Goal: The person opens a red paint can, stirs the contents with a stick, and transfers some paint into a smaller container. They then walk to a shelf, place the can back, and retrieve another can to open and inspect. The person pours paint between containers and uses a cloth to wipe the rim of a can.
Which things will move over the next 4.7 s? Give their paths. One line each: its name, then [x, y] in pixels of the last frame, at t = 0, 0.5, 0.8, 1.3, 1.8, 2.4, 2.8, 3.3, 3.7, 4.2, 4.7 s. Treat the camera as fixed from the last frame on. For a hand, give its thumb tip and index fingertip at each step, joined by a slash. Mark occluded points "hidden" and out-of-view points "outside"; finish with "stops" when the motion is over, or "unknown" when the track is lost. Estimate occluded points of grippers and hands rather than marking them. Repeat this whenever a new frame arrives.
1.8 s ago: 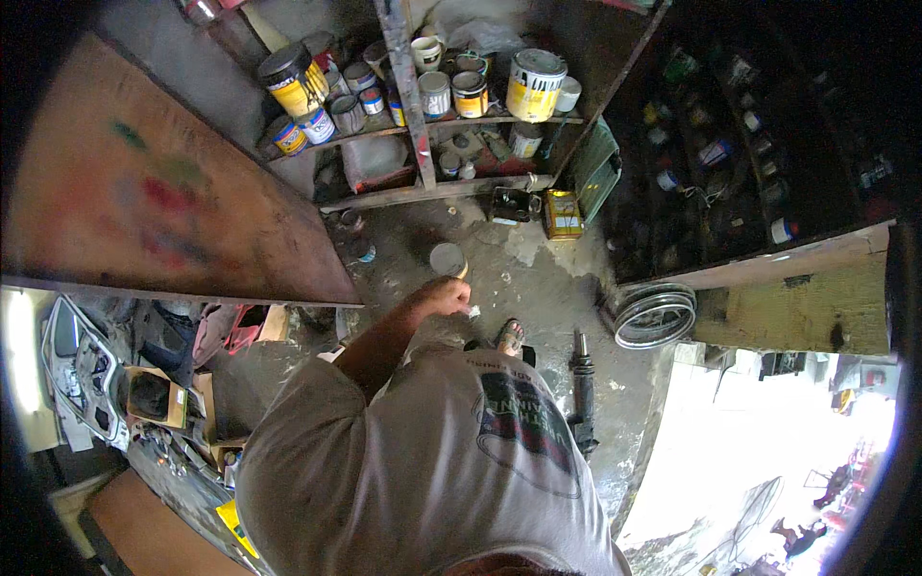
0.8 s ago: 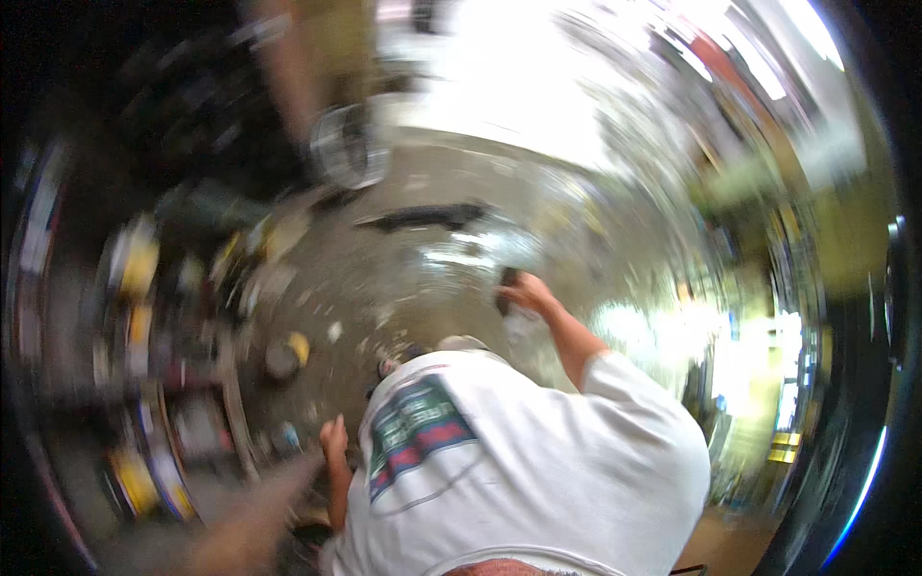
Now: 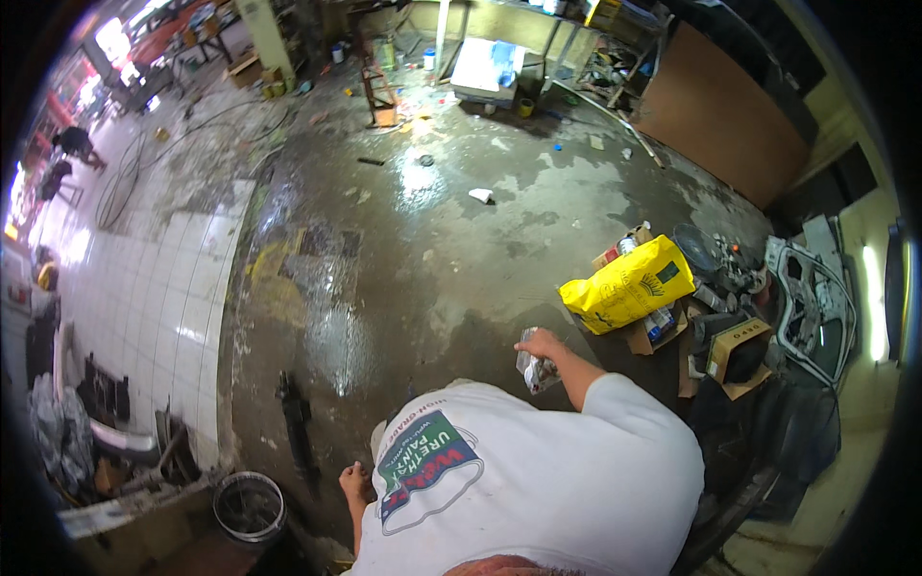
gray flat metal scraper: [536, 328] [533, 290] [531, 264] [491, 107] [489, 93] [519, 45] [507, 28] [455, 50] [445, 55] [432, 62] [432, 77]
paint-stained white rag: [536, 372] [545, 401] [526, 297] [509, 135] [548, 91] [549, 45] [531, 25] [521, 13] [550, 99] [557, 127] [564, 122]
left hand: [358, 460]/[361, 469] [334, 374]/[333, 382] [353, 295]/[347, 299] [480, 104]/[484, 109] [486, 96]/[488, 96] [513, 43]/[517, 45] [503, 28]/[506, 30] [453, 50]/[450, 50] [425, 92]/[425, 94] [435, 63]/[432, 63] [434, 77]/[430, 78]
right hand: [512, 349]/[529, 346] [534, 379]/[549, 389] [527, 259]/[532, 266] [518, 101]/[506, 113] [573, 78]/[560, 84] [576, 40]/[558, 38] [554, 23]/[535, 19] [521, 9]/[520, 12] [544, 87]/[547, 98] [551, 116]/[556, 123] [554, 105]/[567, 125]

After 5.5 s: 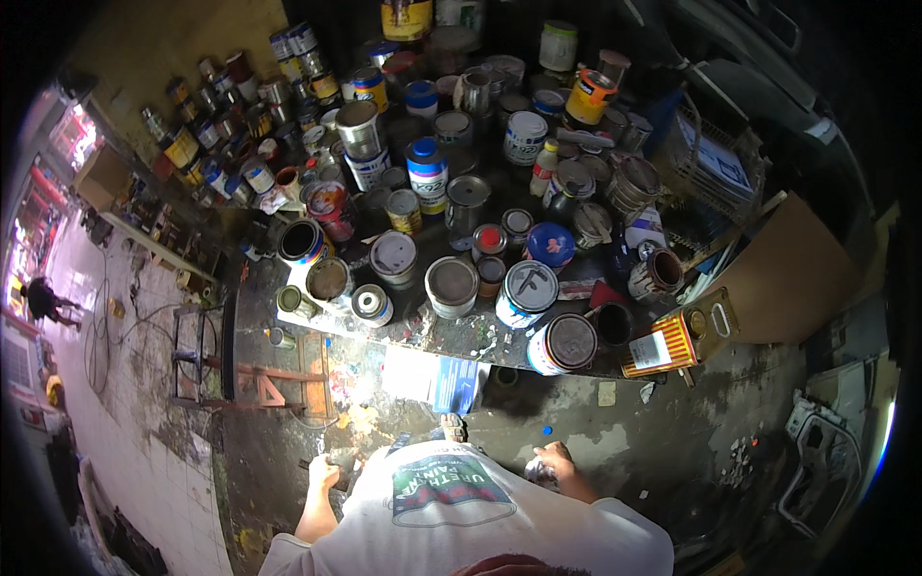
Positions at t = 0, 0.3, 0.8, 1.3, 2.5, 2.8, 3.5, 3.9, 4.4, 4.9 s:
gray flat metal scraper: [340, 468] [334, 474] [334, 547] [335, 575] [165, 435] [145, 335] hidden hidden hidden hidden
paint-stained white rag: [540, 472] [539, 461] [483, 468] [438, 487] hidden hidden hidden hidden hidden [190, 242]
silver can of red paint: hidden hidden hidden hidden hidden hidden [222, 129] [238, 133] [208, 137] [180, 214]
dusty brown-topped red lid: hidden hidden hidden hidden hidden hidden [222, 119] [217, 123] [211, 128] [177, 208]
left hand: [338, 468]/[334, 460] [328, 482]/[323, 474] [330, 551]/[325, 546] outside [170, 439]/[169, 436] [140, 321]/[142, 319] [210, 165]/[212, 156] [245, 128]/[252, 115] [212, 140]/[227, 122] [177, 228]/[190, 199]
right hand: [533, 450]/[541, 456] [532, 441]/[539, 446] [451, 447]/[479, 448] [415, 487]/[426, 483] [289, 478]/[303, 476] [252, 454]/[266, 460] [229, 381]/[238, 390] [204, 359]/[210, 371] [196, 243]/[216, 238] [183, 233]/[201, 212]

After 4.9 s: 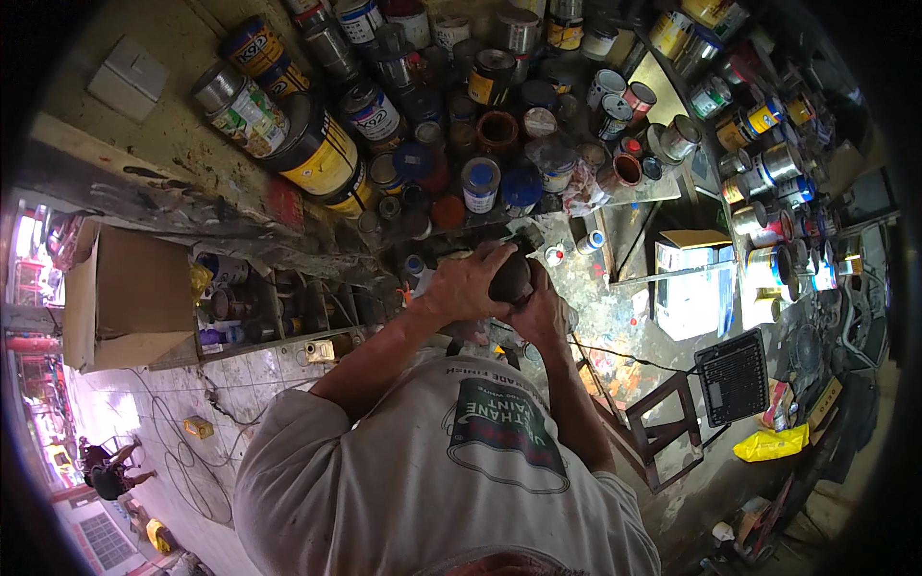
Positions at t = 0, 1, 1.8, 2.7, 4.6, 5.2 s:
gray flat metal scraper: hidden [416, 339] hidden hidden [376, 147] [340, 130]
paint-stained white rag: [566, 317] [625, 305] [625, 324] [605, 375] hidden hidden
silver can of red paint: [509, 279] [559, 277] [560, 287] [555, 346] [568, 323] [566, 296]
dusty brown-topped red lid: [506, 274] [438, 265] [494, 290] [555, 342] [571, 315] [571, 289]
ribbed tin can of dark red paint: [425, 168] [425, 168] [425, 168] [425, 168] [429, 183] [426, 113]
left hand: [506, 309]/[510, 244] [435, 285]/[423, 209] [494, 306]/[489, 249] [548, 361]/[552, 314] [405, 188]/[442, 159] [399, 112]/[414, 67]
right hand: [495, 309]/[529, 257] [528, 284]/[606, 227] [542, 313]/[591, 250] [534, 365]/[580, 305] [537, 343]/[588, 314] [538, 318]/[584, 283]

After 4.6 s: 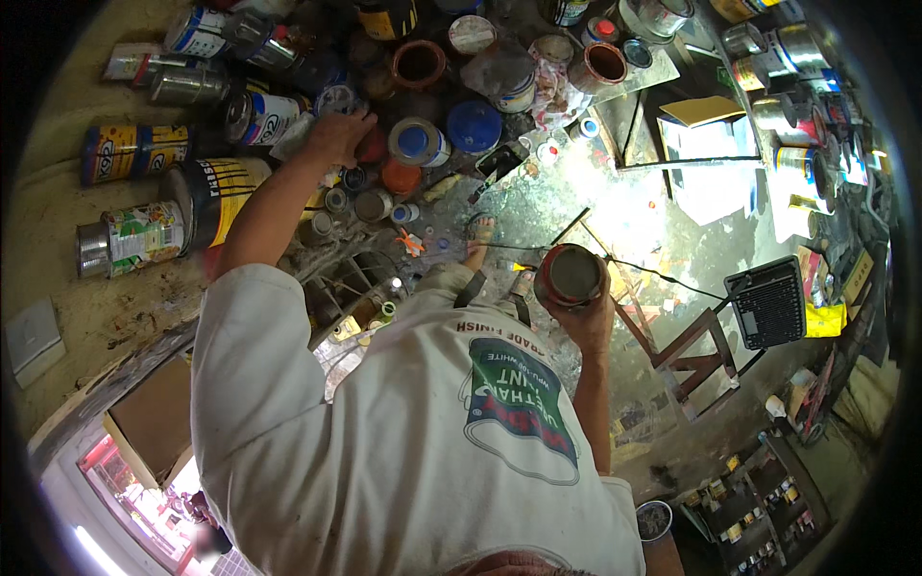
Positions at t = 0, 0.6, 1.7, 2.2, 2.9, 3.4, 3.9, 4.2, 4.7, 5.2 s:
gray flat metal scraper: [292, 140] [222, 189] hidden hidden [342, 364] [350, 368] [332, 351] [320, 339] [378, 357] [355, 332]
paint-stained white rag: hidden hidden hidden hidden [387, 210] [388, 189] [411, 226] [421, 215] [484, 323] hidden
silver can of red paint: [571, 279] [561, 250] [578, 260] [539, 219] [372, 150] [375, 124] [374, 133] stops
dusty brown-topped red lid: [572, 274] [563, 248] [577, 259] [534, 214] [365, 146] [367, 120] [364, 130] stops
ribbed tin can of dark red paint: [369, 145] [305, 105] [308, 163] [309, 165] [319, 300] [323, 300] [313, 284] [321, 275] [401, 310] [462, 286]
red plastic lid: hidden [257, 109] [300, 162] [298, 165] [316, 310] [329, 311] [315, 292] [311, 273] [379, 268] [449, 257]
left hand: [345, 164]/[371, 113] [271, 127]/[262, 61] [319, 175]/[280, 135] [314, 186]/[275, 146] [346, 324]/[296, 287] [361, 325]/[313, 284] [347, 300]/[297, 268] [345, 287]/[305, 239] [369, 296]/[361, 285] [436, 288]/[421, 268]
right hand: [543, 301]/[594, 255] [536, 274]/[582, 221] [550, 281]/[598, 233] [520, 253]/[554, 190] [363, 180]/[402, 134] [363, 146]/[407, 104] [383, 206]/[398, 158] [377, 296]/[354, 223] [424, 326]/[418, 238] [484, 300]/[508, 228]

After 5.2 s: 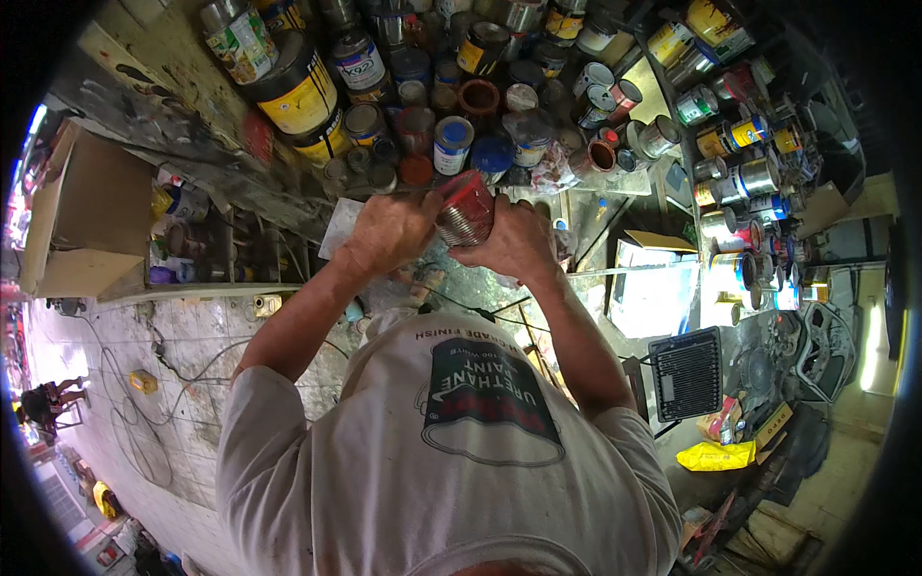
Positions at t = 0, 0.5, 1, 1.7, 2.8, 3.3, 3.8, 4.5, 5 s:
gray flat metal scraper: [341, 228] [379, 284] [325, 244] [392, 309] hidden hidden hidden hidden hidden
paint-stained white rag: hidden hidden hidden [524, 254] hidden [549, 145] [561, 121] [558, 98] [544, 182]
ribbed tin can of dark red paint: [464, 213] [466, 227] [485, 199] [451, 254] [367, 108] stops
red plastic lid: [461, 194] [451, 211] [428, 168] [442, 243] [361, 97] stops
small red can with whitish top: [521, 102] [521, 102] [521, 102] [521, 102] [521, 102] [521, 102] [523, 97] [541, 65] [564, 71]
left hand: [428, 226]/[430, 199] [424, 231]/[430, 229] [398, 203]/[412, 195] [445, 276]/[435, 203] [376, 119]/[357, 85] [417, 159]/[415, 113] [430, 157]/[416, 116] [428, 152]/[412, 113] [412, 155]/[398, 110]
right hand: [458, 258]/[500, 213] [472, 267]/[481, 190] [496, 229]/[501, 142] [449, 291]/[464, 226] [485, 283]/[508, 266] [521, 118]/[546, 87] [532, 107]/[545, 84] [530, 75]/[561, 53] [530, 158]/[552, 150]

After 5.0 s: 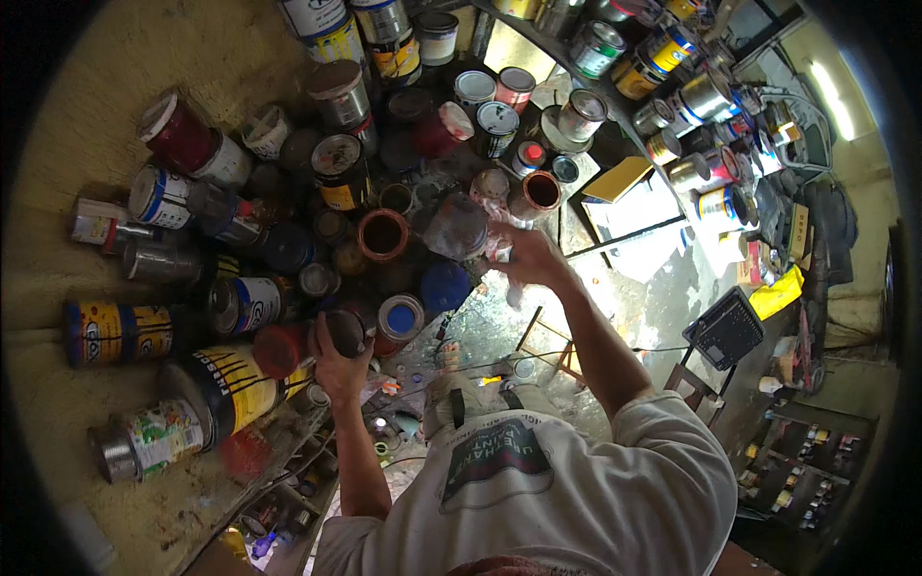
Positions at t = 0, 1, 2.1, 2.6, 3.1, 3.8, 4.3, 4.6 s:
paint-stained white rag: [510, 281] [489, 203] [495, 189] [502, 190] [603, 133] [597, 124] [616, 132] [599, 146]
silver can of red paint: [350, 328] [405, 426] [426, 395] [430, 392] [430, 401] [448, 388] stops
dusty brown-topped red lid: [343, 333] [391, 427] [414, 395] [419, 392] [417, 399] [438, 386] stops
small red can with whitish top: [442, 131] [459, 161] [445, 171] [449, 164] [452, 174] stops
paint-stained round metal lid: [589, 105] [589, 105] [589, 105] [589, 105] [576, 98] [574, 98] [603, 88] [577, 101]
left hand: [369, 340]/[320, 312] [411, 441]/[373, 406] [431, 415]/[398, 374] [434, 414]/[402, 371] [435, 420]/[404, 380] [452, 412]/[423, 368] stops
right hand: [481, 270]/[491, 231] [455, 176]/[466, 146] [426, 191]/[448, 160] [436, 187]/[455, 164] [567, 114]/[580, 90] [576, 100]/[580, 95] [606, 93]/[599, 93] [568, 106]/[584, 91]

